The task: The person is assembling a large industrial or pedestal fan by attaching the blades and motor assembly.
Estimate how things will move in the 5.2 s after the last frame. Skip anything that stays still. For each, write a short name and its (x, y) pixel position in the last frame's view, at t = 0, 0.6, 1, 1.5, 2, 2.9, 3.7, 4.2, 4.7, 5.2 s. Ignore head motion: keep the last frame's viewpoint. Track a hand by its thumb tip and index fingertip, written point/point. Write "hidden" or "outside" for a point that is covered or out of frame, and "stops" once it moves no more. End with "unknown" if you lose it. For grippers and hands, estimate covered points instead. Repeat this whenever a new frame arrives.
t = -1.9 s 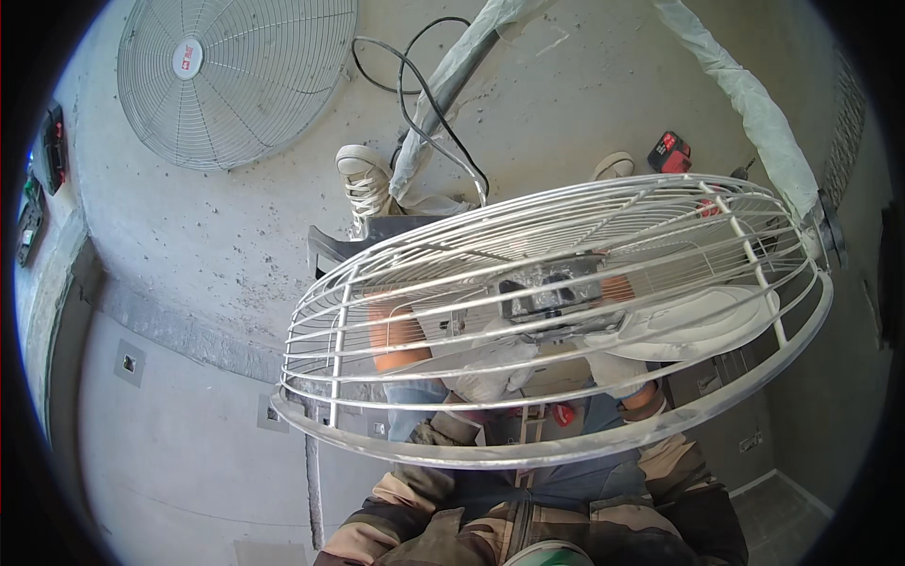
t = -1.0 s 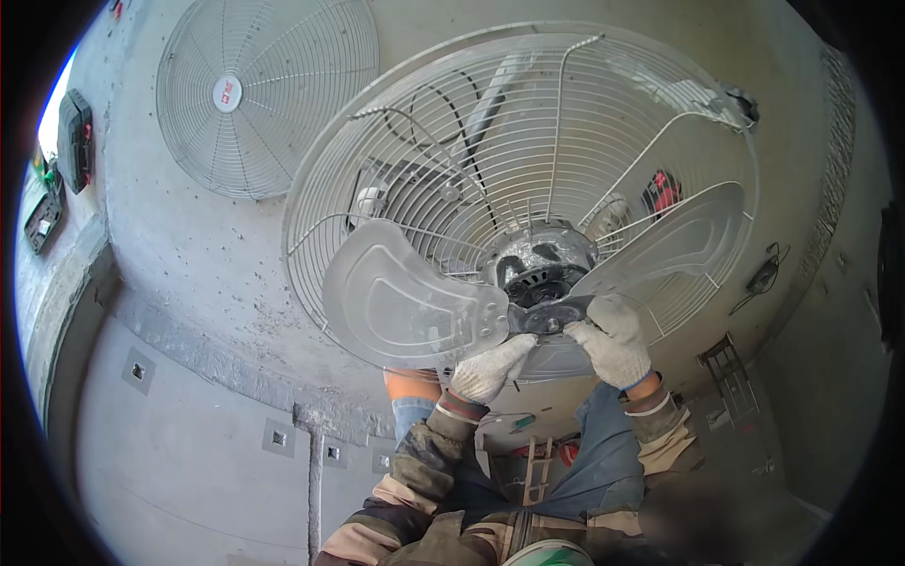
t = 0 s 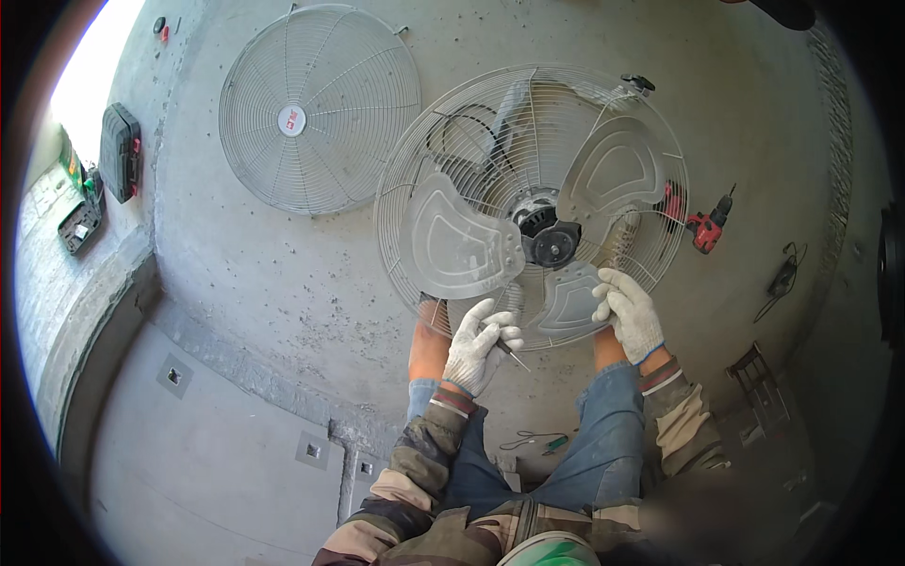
small screwdriver: (511, 352) (486, 344) (486, 344) (484, 290) (489, 280) (481, 225) (358, 233) hidden hidden hidden
left hand: (494, 326)/(492, 303) (483, 346)/(485, 331) (492, 350)/(489, 336) (490, 301)/(486, 284) (496, 292)/(495, 274) (489, 238)/(491, 229) (368, 244)/(364, 234) (382, 255)/(378, 250) (382, 252)/(378, 247) (359, 245)/(347, 228)
right hand: (612, 294)/(599, 282) (561, 361)/(545, 357) (623, 356)/(616, 351) (600, 263)/(600, 257) (609, 232)/(613, 228) (586, 172)/(605, 129) (610, 165)/(622, 125) (583, 188)/(580, 158) (535, 250)/(548, 216) (519, 261)/(542, 225)

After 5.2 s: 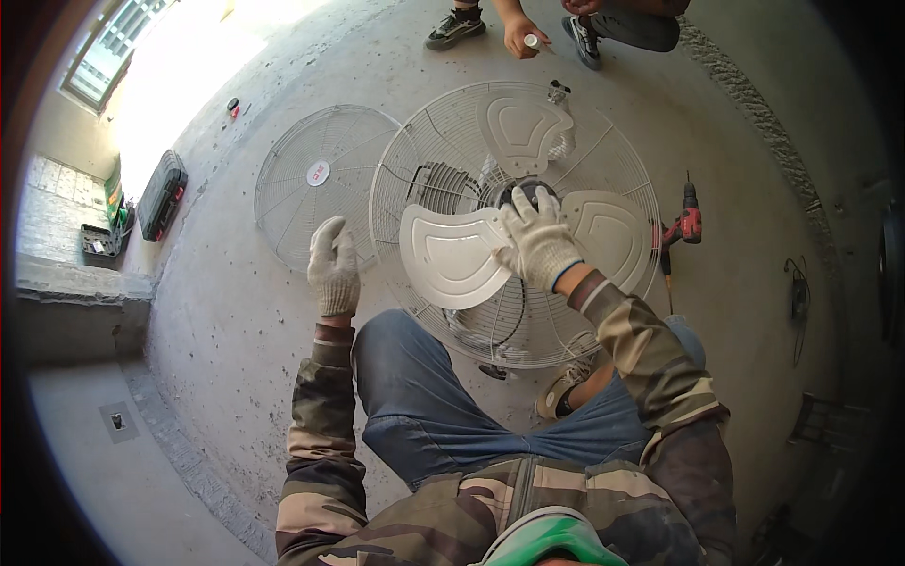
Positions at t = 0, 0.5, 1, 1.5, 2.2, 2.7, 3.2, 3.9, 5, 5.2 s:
white tube with red lettering: (532, 42) (532, 42) (488, 125) (389, 226) (418, 235) (436, 254) (448, 270) hidden hidden hidden
left hand: (352, 241)/(344, 227) (448, 275)/(447, 259) (419, 224)/(418, 209) (403, 231)/(392, 216) (436, 254)/(427, 246) (446, 277)/(437, 263) (453, 286)/(444, 267) (349, 293)/(340, 283) (519, 275)/(518, 270) (518, 271)/(522, 262)
right hand: (509, 236)/(522, 195) (523, 188)/(540, 161) (482, 166)/(498, 146) (584, 253)/(557, 248) (558, 256)/(511, 240) (526, 281)/(487, 272) (578, 282)/(542, 268) (620, 264)/(571, 263) (621, 248)/(626, 253) (538, 293)/(549, 246)

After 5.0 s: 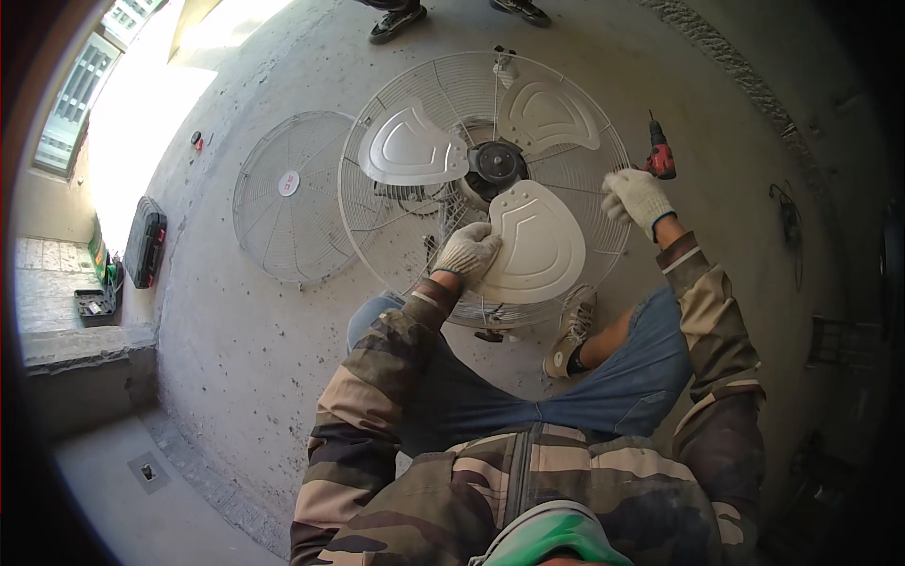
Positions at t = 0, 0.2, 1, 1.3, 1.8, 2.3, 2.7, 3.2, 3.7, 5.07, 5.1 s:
left hand: (498, 238)/(497, 233) (495, 233)/(499, 225) (467, 222)/(481, 224) (376, 206)/(388, 201) (388, 226)/(390, 215) (382, 246)/(406, 240) (438, 237)/(406, 206) (489, 259)/(472, 227) (504, 257)/(473, 224) (501, 272)/(498, 279) (503, 269)/(501, 275)
right hand: (595, 192)/(601, 197) (518, 251)/(520, 202) (524, 236)/(517, 194) (489, 189)/(504, 149) (522, 167)/(531, 131) (424, 231)/(423, 189) (557, 227)/(523, 227) (568, 205)/(503, 207) (561, 227)/(509, 219) (566, 240)/(529, 227) (583, 243)/(549, 231)

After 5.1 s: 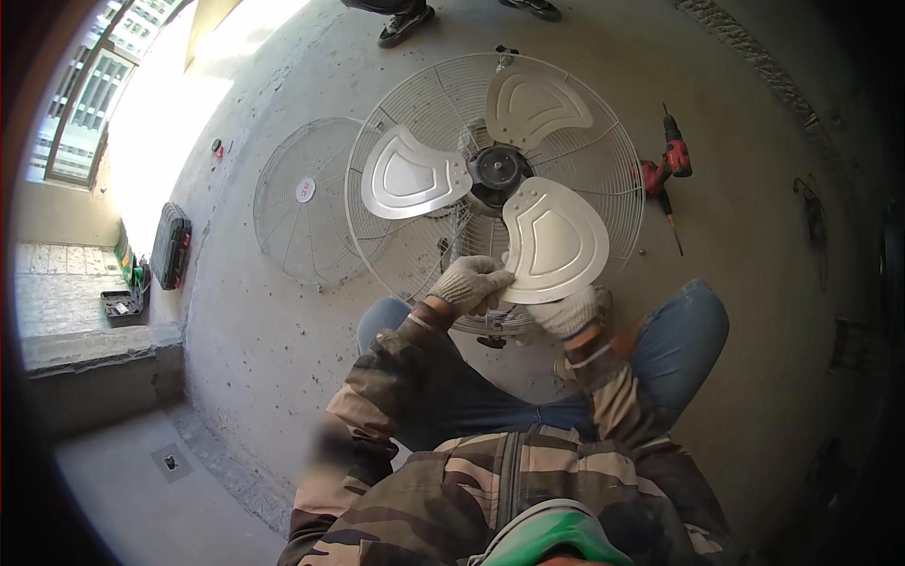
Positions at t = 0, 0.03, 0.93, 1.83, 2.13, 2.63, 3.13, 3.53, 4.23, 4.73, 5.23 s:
left hand: (507, 277)/(505, 284) (510, 274)/(508, 279) (489, 233)/(511, 230) (408, 253)/(432, 244) (414, 256)/(435, 246) (411, 255)/(429, 244) (494, 266)/(474, 228) (484, 257)/(465, 231) (533, 278)/(520, 236) (557, 295)/(562, 250) (539, 300)/(558, 264)
right hand: (573, 244)/(536, 231) (591, 247)/(556, 235) (521, 275)/(511, 234) (452, 307)/(439, 264) (452, 322)/(433, 269) (465, 270)/(462, 220) (543, 206)/(485, 209) (536, 234)/(494, 227) (530, 268)/(537, 233) (594, 224)/(555, 208) (571, 236)/(535, 220)

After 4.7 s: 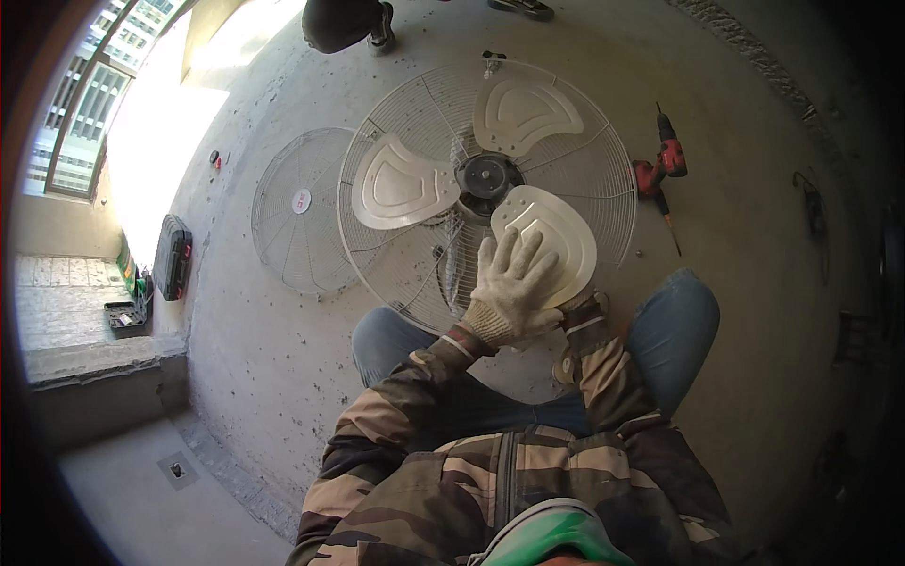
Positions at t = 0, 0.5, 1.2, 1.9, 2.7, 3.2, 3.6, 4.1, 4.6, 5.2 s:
left hand: (551, 302)/(553, 257) (531, 308)/(550, 271) (393, 237)/(372, 222) (455, 258)/(424, 227) (445, 259)/(423, 240) (438, 264)/(433, 250) (451, 269)/(450, 260) (478, 289)/(479, 279) (482, 304)/(483, 290) (387, 222)/(357, 210)
right hand: (587, 229)/(548, 213) (565, 241)/(529, 226) (465, 251)/(487, 210) (487, 212)/(440, 213) (519, 249)/(506, 231) (456, 224)/(457, 194) (458, 214)/(471, 199) (485, 225)/(484, 201) (442, 234)/(440, 196) (505, 224)/(505, 179)

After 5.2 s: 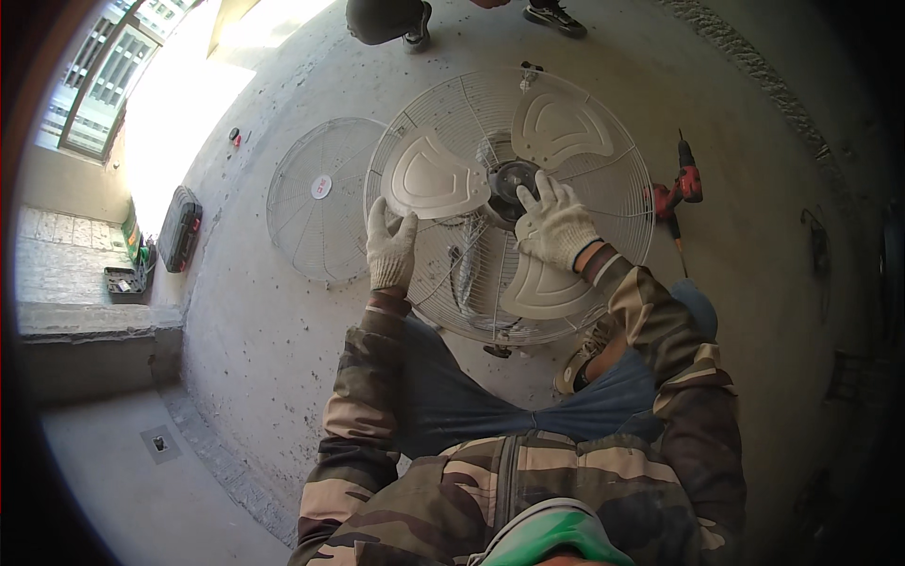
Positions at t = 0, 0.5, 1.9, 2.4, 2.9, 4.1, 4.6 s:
three-blade fan propeller: (518, 183) (519, 182) (517, 184) (515, 182) (497, 190) (519, 180) (522, 179)
red cordless drill with long bit: (666, 204) (666, 204) (666, 204) (666, 204) (662, 208) (583, 262) (566, 258)
left hand: (412, 215)/(382, 200) (459, 241)/(439, 207) (462, 262)/(458, 247) (477, 291)/(479, 282) (444, 287)/(443, 274) (519, 291)/(515, 284) (533, 289)/(528, 284)
right hand: (527, 230)/(531, 187) (528, 212)/(503, 214) (613, 229)/(602, 214) (676, 219)/(672, 206) (659, 230)/(674, 227) (603, 277)/(598, 250) (590, 271)/(588, 248)

